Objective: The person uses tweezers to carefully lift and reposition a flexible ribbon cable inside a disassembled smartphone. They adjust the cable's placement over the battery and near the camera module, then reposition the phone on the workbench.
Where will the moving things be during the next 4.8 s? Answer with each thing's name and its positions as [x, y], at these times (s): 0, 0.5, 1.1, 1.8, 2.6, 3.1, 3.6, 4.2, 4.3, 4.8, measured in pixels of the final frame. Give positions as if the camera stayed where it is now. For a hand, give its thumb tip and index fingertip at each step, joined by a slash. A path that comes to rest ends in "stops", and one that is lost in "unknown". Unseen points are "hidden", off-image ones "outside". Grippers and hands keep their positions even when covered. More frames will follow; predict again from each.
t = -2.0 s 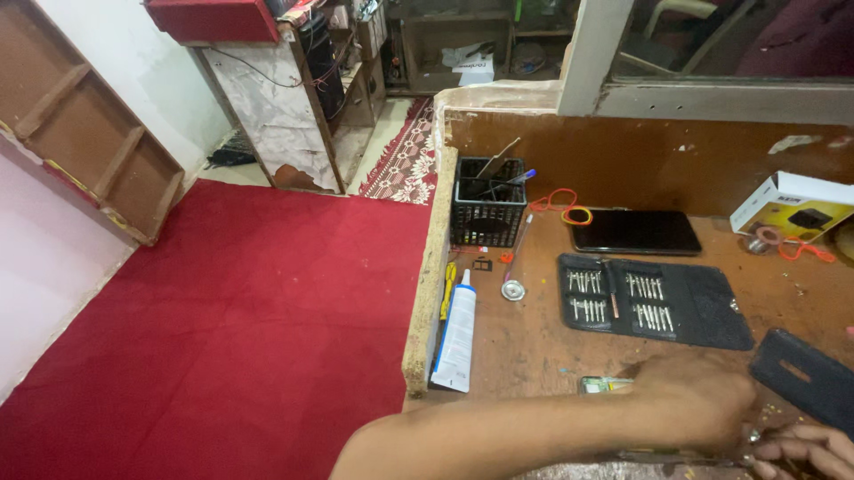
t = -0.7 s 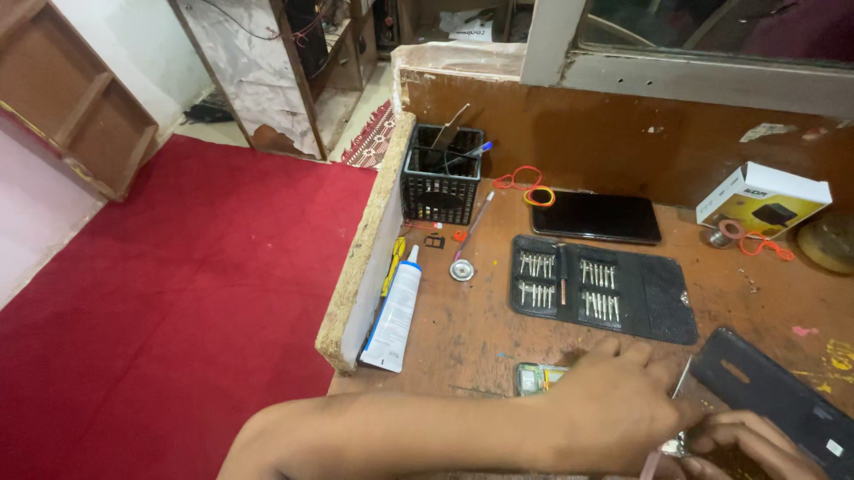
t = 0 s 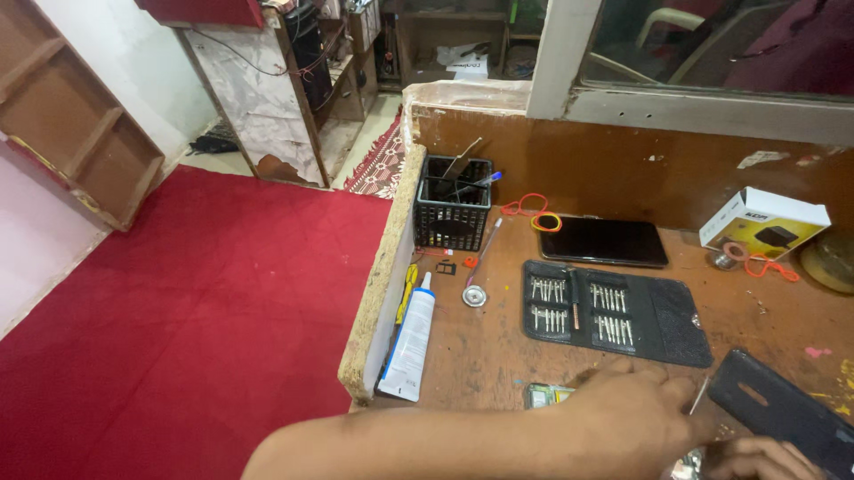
silver metal tweezers: [685, 429] [656, 429] [643, 435] [630, 444] [640, 423] [647, 422] [638, 422] [630, 433] [634, 434] outside
opened smartphone with exposed battery: [614, 429] [600, 436] [586, 445] [579, 450] [589, 432] [595, 431] [584, 435] [575, 456] [574, 455] [578, 449]
left hand: [661, 468]/[714, 437] outside/[681, 437] outside/[676, 437] outside/[665, 437] outside/[668, 436] outside/[677, 435] outside/[668, 429] [672, 446]/[689, 416] [676, 433]/[695, 404] outside
right hand: [697, 462]/[689, 452] [672, 478]/[688, 458] outside outside [650, 455]/[666, 439] [646, 459]/[669, 450] outside/[653, 457] outside outside outside

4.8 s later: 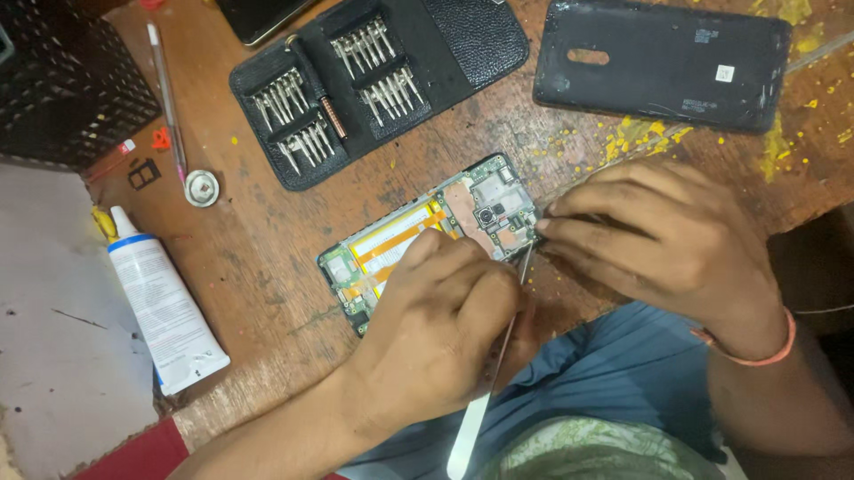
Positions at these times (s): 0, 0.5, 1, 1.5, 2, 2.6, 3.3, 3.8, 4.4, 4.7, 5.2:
silver metal tweezers: [491, 367] [488, 354] [490, 356] [490, 357] [490, 355] [491, 355] [493, 358] [494, 357] [499, 322] stops
left hand: [528, 312]/[510, 314] [520, 308]/[507, 312] [519, 311]/[503, 317] [522, 309]/[506, 315] [519, 310]/[506, 312] [522, 310]/[506, 312] [523, 314]/[507, 317] [537, 319]/[522, 293] [510, 303]/[518, 243] [507, 305]/[517, 246] [510, 309]/[520, 251]
right hand: [564, 247]/[553, 226] [573, 255]/[555, 238] [572, 255]/[559, 240] [575, 260]/[559, 246] [574, 255]/[561, 244] [570, 256]/[561, 247] [573, 256]/[559, 238] [573, 258]/[556, 241] [558, 257]/[556, 236] stops

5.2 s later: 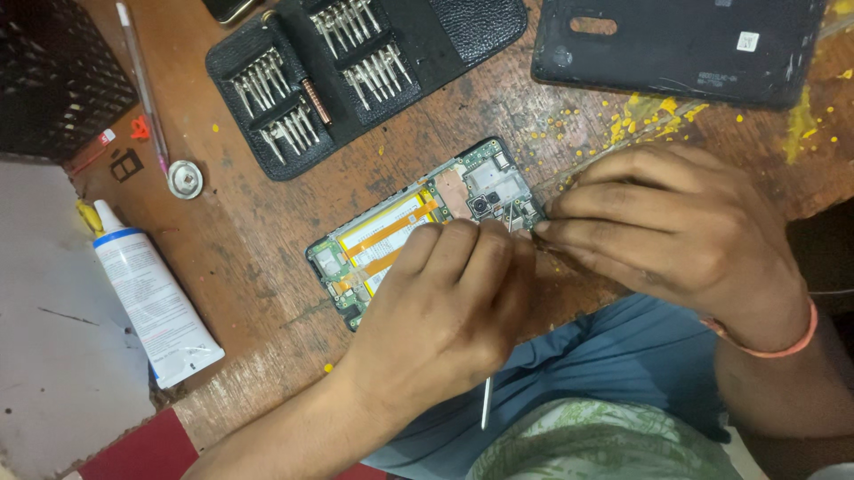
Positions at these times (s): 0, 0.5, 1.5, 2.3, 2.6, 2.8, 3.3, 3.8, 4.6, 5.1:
silver metal tweezers: [499, 316] [474, 316] [499, 349] [499, 361] [499, 362] [499, 361] [501, 361] [502, 361] stops
left hand: [508, 298]/[519, 238] [500, 290]/[516, 235] [507, 312]/[507, 297] [512, 313]/[507, 308] [511, 309]/[504, 309] [512, 307]/[504, 314] [512, 317]/[497, 322] [516, 318]/[498, 328] stops
right hand: [565, 247]/[559, 224] [562, 249]/[559, 226] [581, 246]/[553, 225] [577, 246]/[552, 230] [573, 245]/[550, 232] [572, 248]/[549, 236] [577, 256]/[547, 240] [580, 260]/[545, 241] [590, 264]/[552, 236] [592, 270]/[559, 238]

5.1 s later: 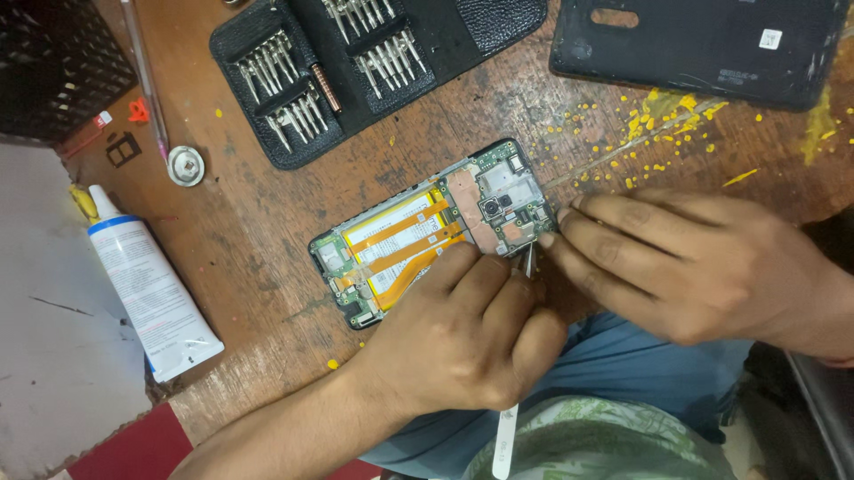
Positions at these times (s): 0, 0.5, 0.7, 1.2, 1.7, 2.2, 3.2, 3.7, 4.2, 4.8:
silver metal tweezers: [515, 360] [513, 363] [514, 361] [512, 364] [513, 360] [512, 358] [518, 357] [522, 355] [500, 360] [493, 315]
left hand: [528, 314]/[512, 327] [525, 316]/[506, 332] [525, 312]/[512, 327] [529, 321]/[508, 330] [524, 310]/[511, 324] [518, 315]/[508, 328] [533, 318]/[514, 326] [536, 314]/[523, 326] [522, 299]/[500, 319] [498, 296]/[518, 256]

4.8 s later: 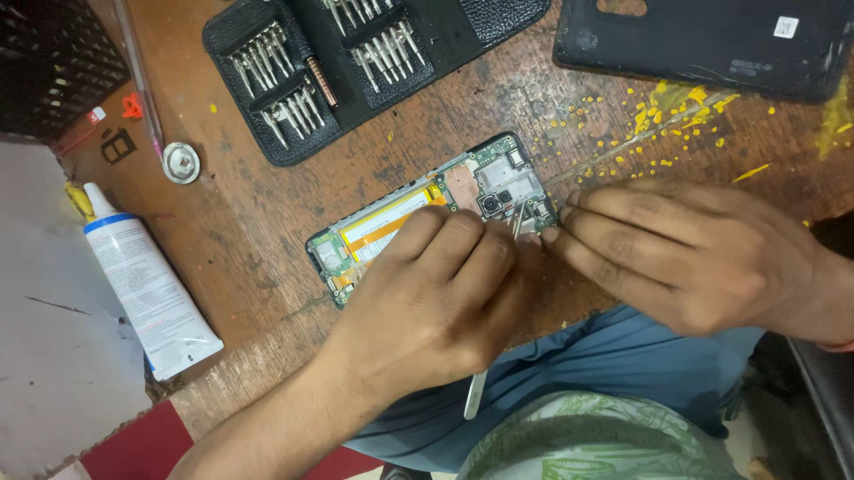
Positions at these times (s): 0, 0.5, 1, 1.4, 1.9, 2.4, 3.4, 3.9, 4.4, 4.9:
left hand: [500, 293]/[520, 252] [500, 293]/[523, 252] [496, 298]/[513, 260] [505, 300]/[521, 258] [491, 305]/[519, 258] [504, 305]/[522, 246] [488, 304]/[512, 262] [492, 296]/[515, 257] [495, 300]/[513, 254] [486, 304]/[509, 258]

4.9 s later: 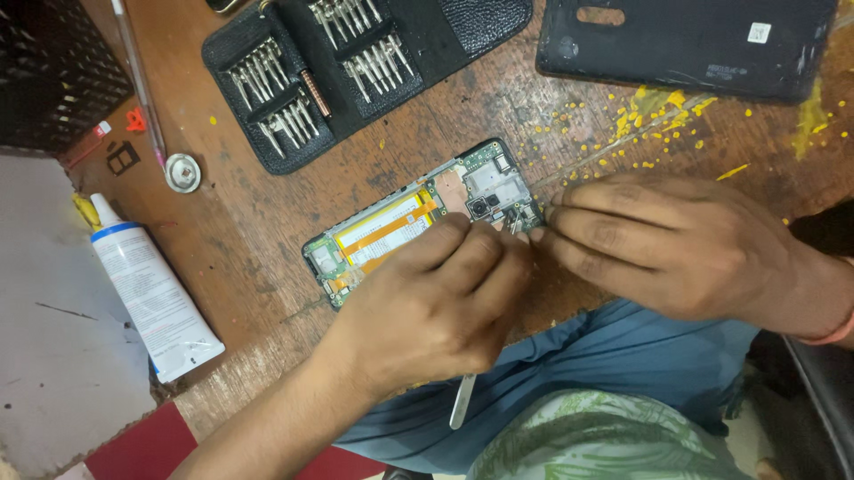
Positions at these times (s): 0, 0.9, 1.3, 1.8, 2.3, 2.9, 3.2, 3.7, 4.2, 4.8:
silver metal tweezers: [488, 321] [482, 323] [481, 338] [499, 359] [499, 358] [501, 355] stops
left hand: [480, 305]/[501, 260] [479, 287]/[508, 241] [488, 299]/[504, 256] [519, 297]/[493, 312] [525, 285]/[496, 307] [524, 282]/[496, 308] [520, 290]/[498, 308] [511, 316]/[502, 309] [505, 320]/[506, 308] [515, 324]/[506, 316]

